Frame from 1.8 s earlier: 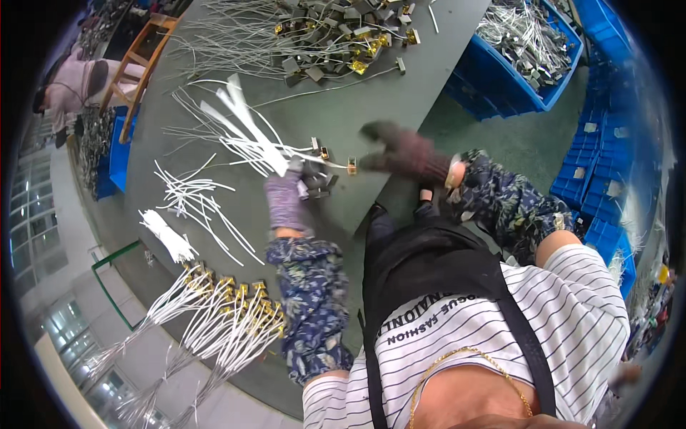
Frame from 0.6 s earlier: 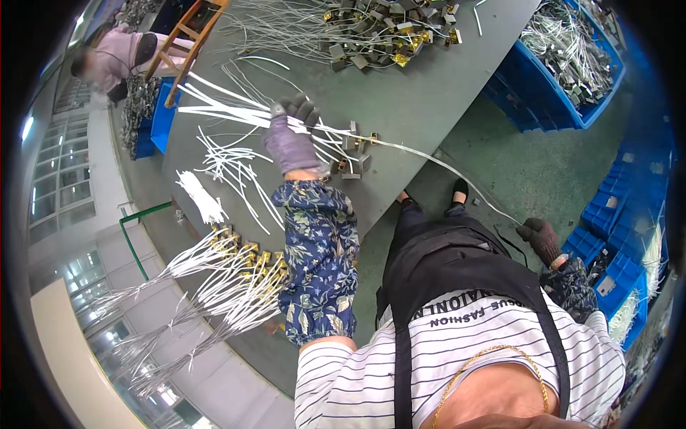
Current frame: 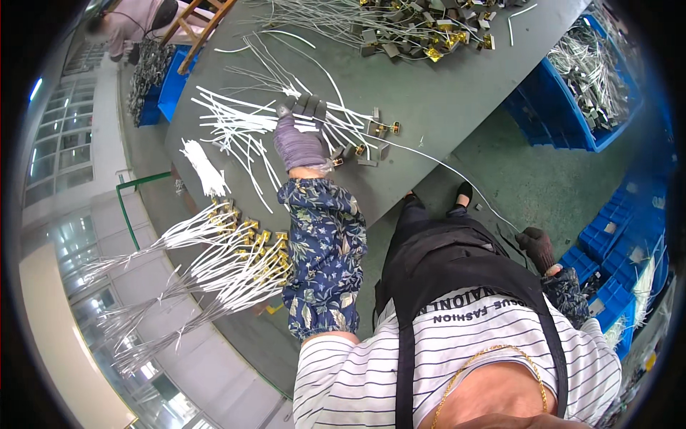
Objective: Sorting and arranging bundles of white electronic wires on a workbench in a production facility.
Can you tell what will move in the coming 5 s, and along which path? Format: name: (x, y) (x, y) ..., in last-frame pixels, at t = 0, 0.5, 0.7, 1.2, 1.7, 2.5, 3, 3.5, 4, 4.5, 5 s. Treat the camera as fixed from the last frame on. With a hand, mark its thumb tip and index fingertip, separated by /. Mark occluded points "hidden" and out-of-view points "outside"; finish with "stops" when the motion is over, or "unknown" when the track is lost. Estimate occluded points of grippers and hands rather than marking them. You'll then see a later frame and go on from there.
bunch of white sleeves: (255, 115) (293, 111) (305, 107) (259, 116) (283, 90) (325, 106) (358, 86) (296, 71) (339, 90) (224, 128) (309, 97)
wire with metal terminal: (439, 163) (429, 160) (436, 161) (433, 164) (384, 138) hidden hidden hidden hidden hidden hidden
wire with metal terminal: hidden hidden hidden hidden hidden (371, 38) (423, 144) (441, 153) (434, 154) (403, 167) (406, 155)
left hand: (277, 108)/(292, 98) (345, 117)/(356, 117) (345, 119)/(356, 121) (291, 111)/(304, 104) (352, 110)/(358, 118) (356, 108)/(370, 108) (391, 99)/(404, 101) (337, 67)/(351, 67) (378, 105)/(393, 108) (254, 112)/(269, 105) (368, 127)/(369, 127)
right hand: (520, 237)/(522, 244) (515, 236)/(517, 243) (516, 234)/(519, 241) (521, 236)/(522, 241) (458, 182)/(462, 173) (435, 80)/(430, 77) (452, 201)/(444, 180) (529, 248)/(527, 256) (519, 231)/(519, 238) (519, 225)/(521, 233) (509, 225)/(512, 232)

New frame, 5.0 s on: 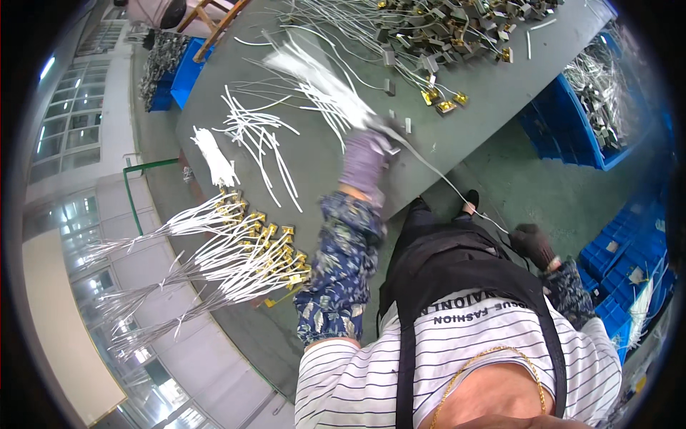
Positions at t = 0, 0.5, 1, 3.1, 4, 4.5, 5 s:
bunch of white sleeves: (327, 91) (368, 96) (300, 111) (324, 99) (340, 72) (264, 68) (379, 90)
wire with metal terminal: (418, 158) (341, 111) hidden hidden hidden hidden hidden
wire with metal terminal: hidden hidden (344, 87) (385, 130) hidden hidden hidden
wire with metal terminal: hidden hidden hidden hidden (413, 127) (436, 156) (424, 142)
left hand: (384, 126)/(384, 126) (384, 131)/(376, 141) (336, 116)/(349, 115) (361, 128)/(354, 134) (375, 97)/(389, 100) (306, 67)/(314, 64) (421, 141)/(421, 145)
right hand: (514, 235)/(516, 242) (422, 159)/(421, 148) (398, 115)/(394, 108) (462, 179)/(460, 172) (481, 206)/(482, 201) (524, 249)/(524, 252) (517, 231)/(516, 233)

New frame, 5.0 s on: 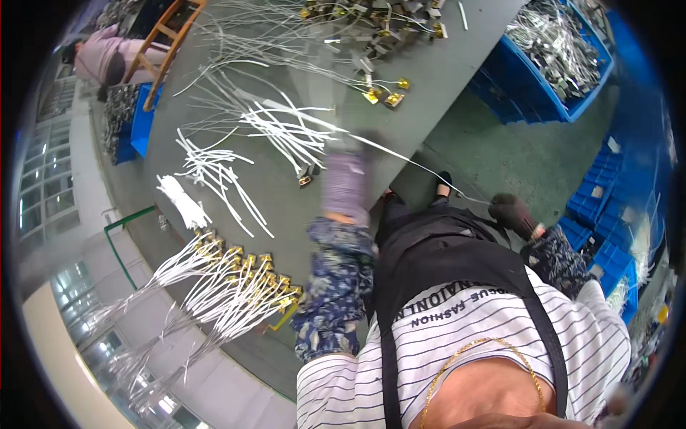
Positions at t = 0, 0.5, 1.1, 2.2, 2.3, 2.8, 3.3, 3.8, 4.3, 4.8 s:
bunch of white sleeves: (316, 107) (264, 115) (361, 77) (267, 76) (244, 92) (392, 101) (268, 99) (320, 89) (222, 81) (293, 105)
wire with metal terminal: (375, 145) (290, 131) hidden hidden hidden hidden hidden hidden hidden hidden
wire with metal terminal: hidden hidden (342, 76) (423, 157) (416, 156) (394, 116) (299, 137) hidden hidden hidden
wire with yellow terminal: hidden hidden hidden hidden hidden hidden hidden (362, 116) (399, 164) (394, 156)
left hand: (369, 146)/(371, 150) (291, 140)/(297, 151) (392, 110)/(396, 110) (308, 91)/(312, 86) (276, 88)/(281, 87) (422, 146)/(420, 140) (308, 134)/(310, 139) (340, 107)/(353, 104) (257, 87)/(267, 84) (352, 124)/(364, 126)
right hand: (492, 208)/(492, 210) (382, 129)/(383, 98) (428, 122)/(426, 119) (522, 241)/(521, 247) (520, 233)/(519, 238) (492, 215)/(492, 221) (381, 151)/(383, 130) (435, 172)/(432, 168) (502, 230)/(503, 233) (489, 214)/(491, 213)

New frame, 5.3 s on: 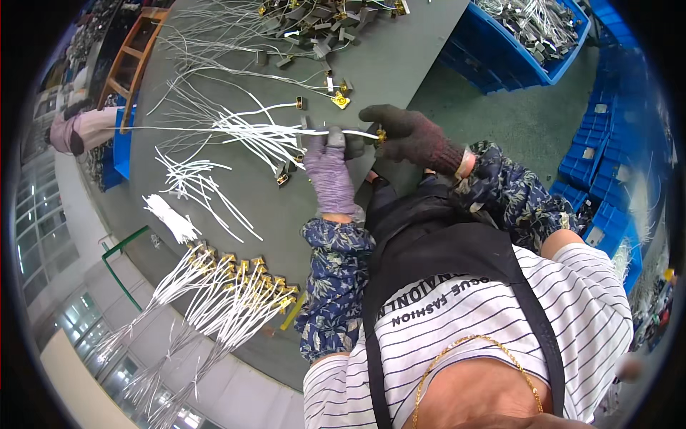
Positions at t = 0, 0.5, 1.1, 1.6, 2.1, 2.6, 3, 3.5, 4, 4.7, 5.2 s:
bunch of white sleeves: (316, 132) (298, 128) (295, 29) outside (483, 32) (458, 42) (353, 96) (273, 96) (292, 9) (414, 26) (292, 55)
wire with yellow terminal: (268, 130) (272, 125) (374, 104) (482, 170) hidden hidden hidden hidden hidden hidden hidden
wire with metal terminal: hidden hidden hidden hidden hidden hidden hidden (347, 4) (347, 20) (401, 42) (387, 66)
left hand: (336, 128)/(342, 128) (310, 128)/(322, 128) (348, 64)/(352, 75) outside (493, 55)/(489, 64) (493, 75)/(490, 73) (404, 110)/(406, 112) (300, 95)/(311, 94) (315, 6)/(322, 3) (438, 51)/(446, 57) (305, 50)/(314, 44)
right hand: (382, 152)/(367, 118) (389, 165)/(373, 132) (418, 165)/(419, 155) (491, 154)/(493, 146) (657, 151)/(656, 152) (527, 112)/(526, 115) (424, 11)/(424, 1) (377, 27)/(377, 28) (379, 31)/(381, 30) (504, 132)/(502, 135) (498, 143)/(499, 144)

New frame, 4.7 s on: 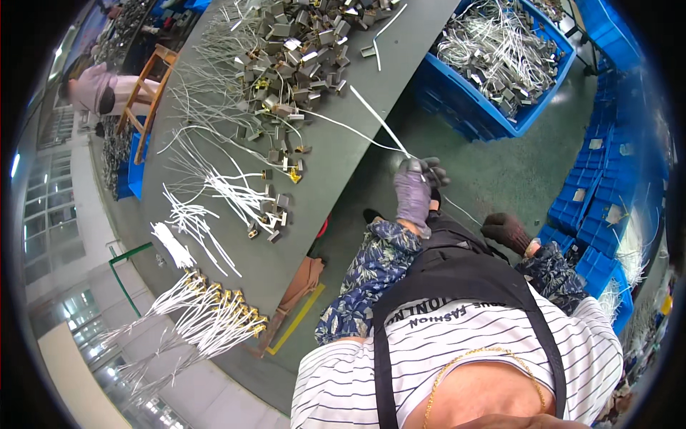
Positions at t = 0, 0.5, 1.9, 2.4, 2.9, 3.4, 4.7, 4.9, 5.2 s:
bunch of white sleeves: (386, 128) (258, 182) (261, 170) (256, 187) (290, 177) (271, 212) hidden hidden hidden
wire with metal terminal: (375, 143) (359, 177) (328, 169) (322, 199) (322, 187) (294, 210) (228, 184) hidden hidden
left hand: (412, 157)/(421, 162) (270, 178)/(280, 165) (312, 166)/(317, 162) (271, 188)/(281, 182) (333, 186)/(341, 185) (308, 205)/(306, 202) (261, 205)/(264, 204) (240, 236)/(236, 238) (233, 253)/(232, 258)
right hand: (486, 232)/(485, 232) (482, 236)/(484, 235) (440, 228)/(440, 222) (454, 229)/(454, 229) (425, 212)/(427, 214) (407, 231)/(402, 229) (274, 213)/(273, 194) (292, 182)/(290, 162) (296, 185)/(292, 168)

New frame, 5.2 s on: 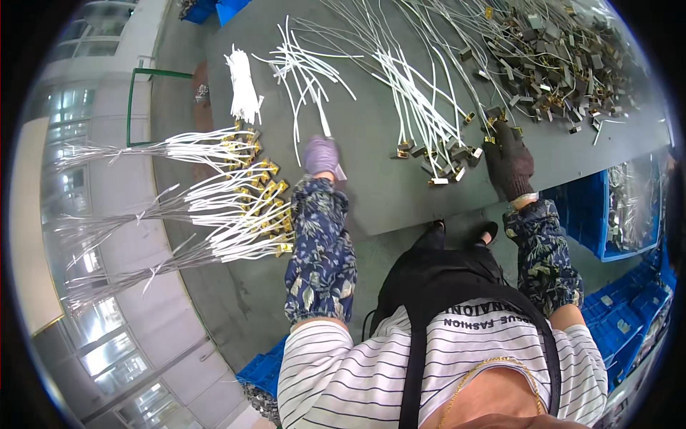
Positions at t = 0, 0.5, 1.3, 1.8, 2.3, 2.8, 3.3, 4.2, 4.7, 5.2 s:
bunch of long white sleeves: (300, 66) (294, 61) (286, 90) (283, 104) (388, 121) (283, 206) (313, 126) (476, 91) (416, 43) (411, 114)
wire with yellow terminal: hidden hidden hidden hidden hidden hidden (459, 61) (516, 190) (517, 209) (481, 184)
left hand: (330, 141)/(322, 145) (300, 90)/(286, 97) (305, 101)/(317, 109) (306, 116)/(321, 105) (402, 175)/(403, 188) (347, 165)/(349, 163) (355, 138)/(360, 147) (493, 116)/(493, 124) (446, 64)/(453, 69) (437, 130)/(449, 135)
right hand: (491, 143)/(498, 126) (494, 144)/(501, 133) (498, 144)/(504, 133) (481, 147)/(475, 138) (383, 128)/(373, 128) (372, 138)/(367, 134) (507, 126)/(515, 119) (542, 290)/(543, 286) (551, 277)/(549, 279) (538, 253)/(533, 249)

